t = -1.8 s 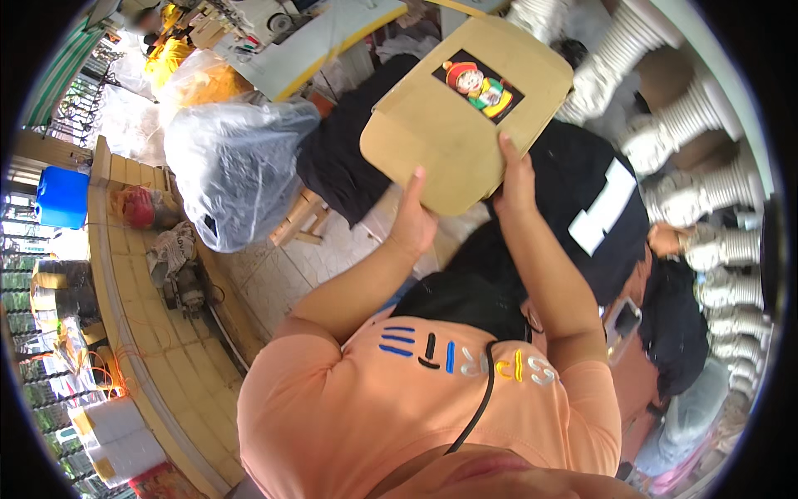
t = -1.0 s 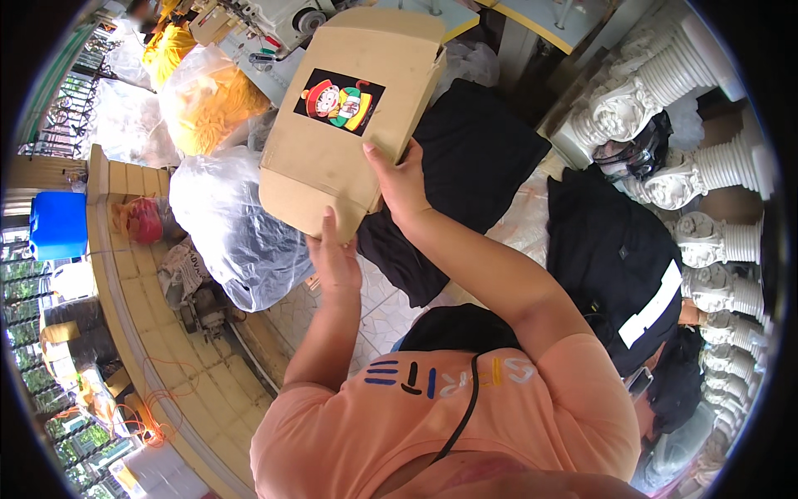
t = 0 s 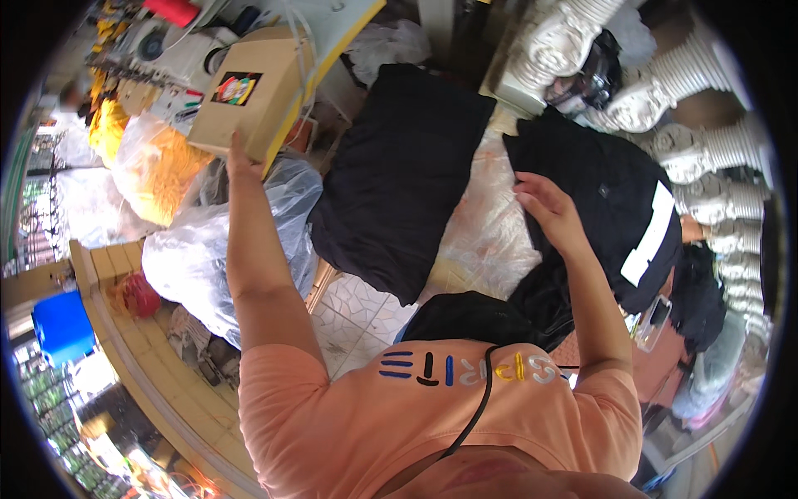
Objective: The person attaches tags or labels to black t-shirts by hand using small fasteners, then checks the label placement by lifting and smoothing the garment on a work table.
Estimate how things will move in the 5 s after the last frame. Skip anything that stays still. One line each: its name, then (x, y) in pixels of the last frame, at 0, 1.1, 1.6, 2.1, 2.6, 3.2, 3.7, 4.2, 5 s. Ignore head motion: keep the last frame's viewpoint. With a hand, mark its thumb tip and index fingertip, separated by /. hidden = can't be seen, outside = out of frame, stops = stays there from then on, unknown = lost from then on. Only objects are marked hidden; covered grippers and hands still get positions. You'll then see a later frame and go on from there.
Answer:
black t-shirt with small white strip: (544, 299) (548, 284) (555, 304) (570, 372) (561, 389) (528, 303) (521, 301) (526, 307) (531, 304)
left hand: (232, 130)/(238, 135) (569, 248)/(559, 224) (602, 274)/(602, 256) (644, 269)/(683, 216) (625, 288)/(627, 215) (525, 258)/(532, 247) (573, 313)/(567, 306) (580, 315)/(578, 307) (573, 296)/(578, 285)
right hand: (519, 201)/(515, 179) (594, 294)/(600, 290) (605, 319)/(604, 313) (670, 408)/(671, 401) (656, 432)/(655, 422) (591, 335)/(600, 332) (586, 345)/(587, 339) (594, 324)/(600, 323) (629, 327)/(630, 324)

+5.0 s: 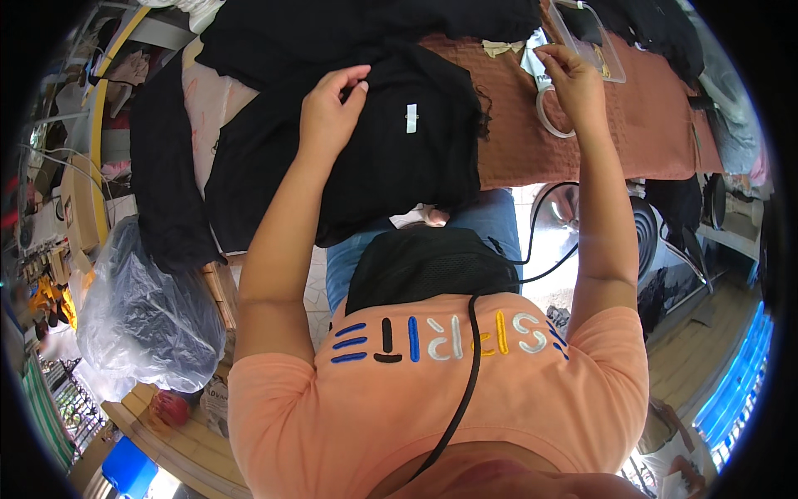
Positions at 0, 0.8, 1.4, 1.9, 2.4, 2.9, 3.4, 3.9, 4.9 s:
black t-shirt with small white strip: (355, 150) (348, 153) (355, 157) (341, 143) (384, 185) (435, 153) (411, 144) (408, 93) (459, 132)
sewing needle with black thread: hidden hidden (521, 61) hidden hidden (674, 126) hidden hidden hidden
left hand: (366, 85)/(363, 69) (384, 70)/(374, 81) (386, 82)/(391, 87) outside outside (418, 145)/(426, 114) (438, 49)/(452, 28) unknown
right hand: (539, 56)/(540, 54) (605, 9)/(598, 6) (526, 58)/(518, 56) (464, 137)/(458, 129) unknown

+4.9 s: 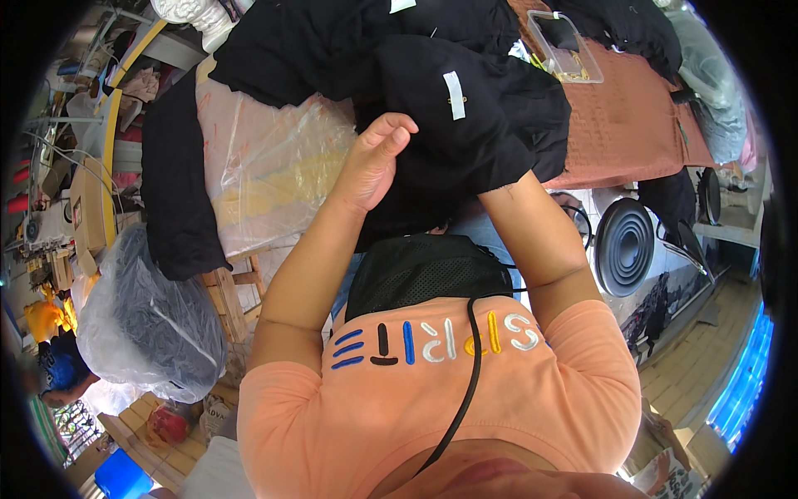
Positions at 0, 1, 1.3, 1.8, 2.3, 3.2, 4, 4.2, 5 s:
black t-shirt with small white strip: (449, 131) (454, 137) (453, 140) (453, 143) (453, 144) (455, 145) (454, 143) (453, 144) (422, 84)
left hand: (402, 135)/(406, 127) (422, 107)/(421, 93) (421, 111)/(420, 99) (428, 117)/(426, 106) (424, 115)/(421, 104) (422, 114)/(418, 102) unknown
right hand: (405, 96)/(399, 68) (445, 122)/(443, 106) (437, 120)/(435, 109) (446, 126)/(447, 108) (437, 130)/(434, 116) (442, 134)/(439, 121) (441, 135)/(440, 123) (439, 134)/(439, 122) outside

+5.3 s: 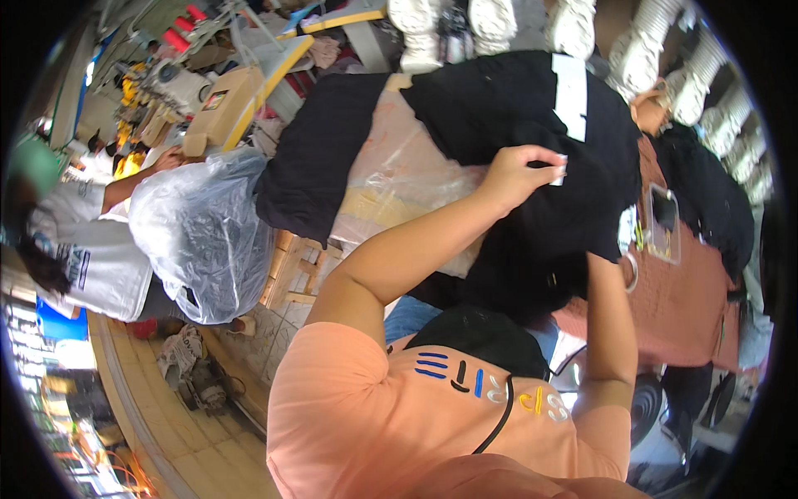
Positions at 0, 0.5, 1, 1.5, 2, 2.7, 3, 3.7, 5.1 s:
black t-shirt with small white strip: (542, 231) (537, 250) (533, 259) (533, 265) (536, 263) (535, 263) (534, 262) (535, 256) (529, 260)
sewing needle with black thread: hidden (553, 282) (543, 219) (572, 227) (683, 284) (597, 274) (596, 264) (594, 245) (544, 245)
left hand: (563, 172)/(563, 162) (535, 211)/(535, 203) (538, 224)/(537, 213) (530, 232)/(534, 226) (531, 232)/(535, 224) (527, 227)/(531, 221) (531, 228)/(536, 221) (538, 235)/(543, 225) (532, 245)/(540, 233)
right hand: (574, 176)/(578, 162) (557, 291)/(555, 283) (546, 224)/(550, 219) (579, 231)/(581, 224) (698, 289)/(702, 285) (605, 288)/(610, 278) (562, 263)/(563, 257) (603, 251)/(603, 245) (545, 259)/(547, 246)

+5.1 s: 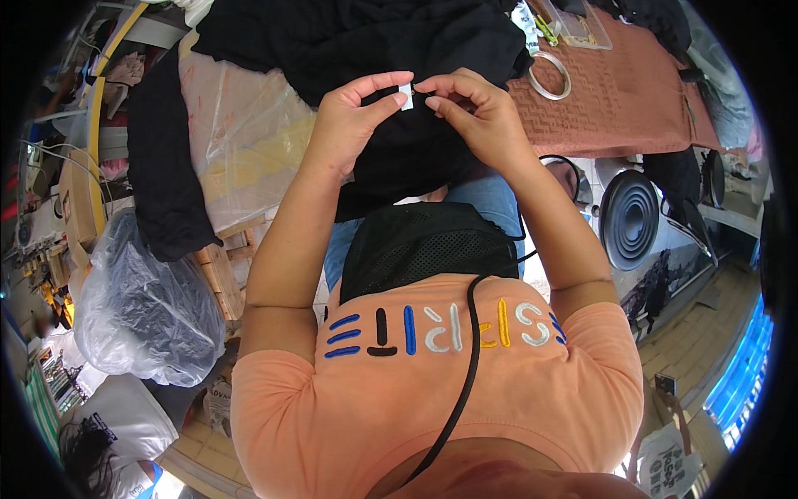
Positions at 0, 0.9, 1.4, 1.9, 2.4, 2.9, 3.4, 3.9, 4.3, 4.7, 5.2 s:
sewing needle with black thread: (418, 91) (416, 91) (422, 92) (420, 93) (417, 94) (416, 93) (418, 94) (418, 85) (399, 74) (480, 20) (656, 39)
left hand: (403, 100)/(407, 81) (406, 82)/(409, 72) (402, 89)/(404, 73) (402, 91)/(404, 74) unknown

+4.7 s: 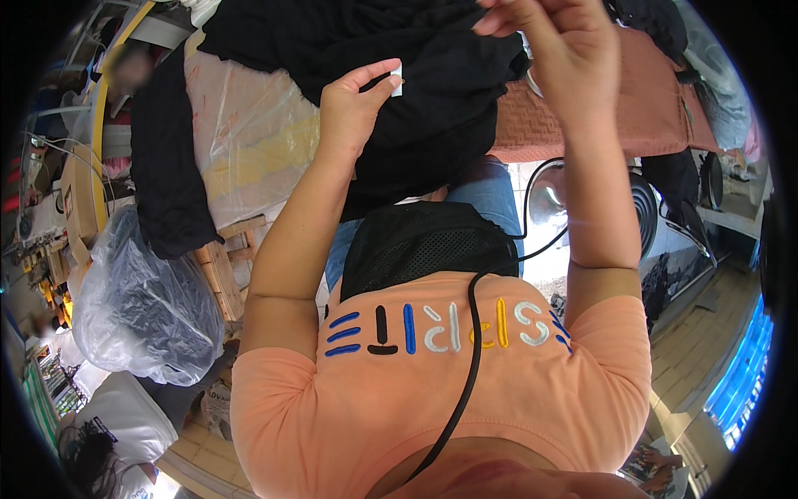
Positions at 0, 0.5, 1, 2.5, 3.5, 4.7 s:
sewing needle with black thread: (478, 21) (640, 32) hidden (428, 93) (425, 91) (582, 29)

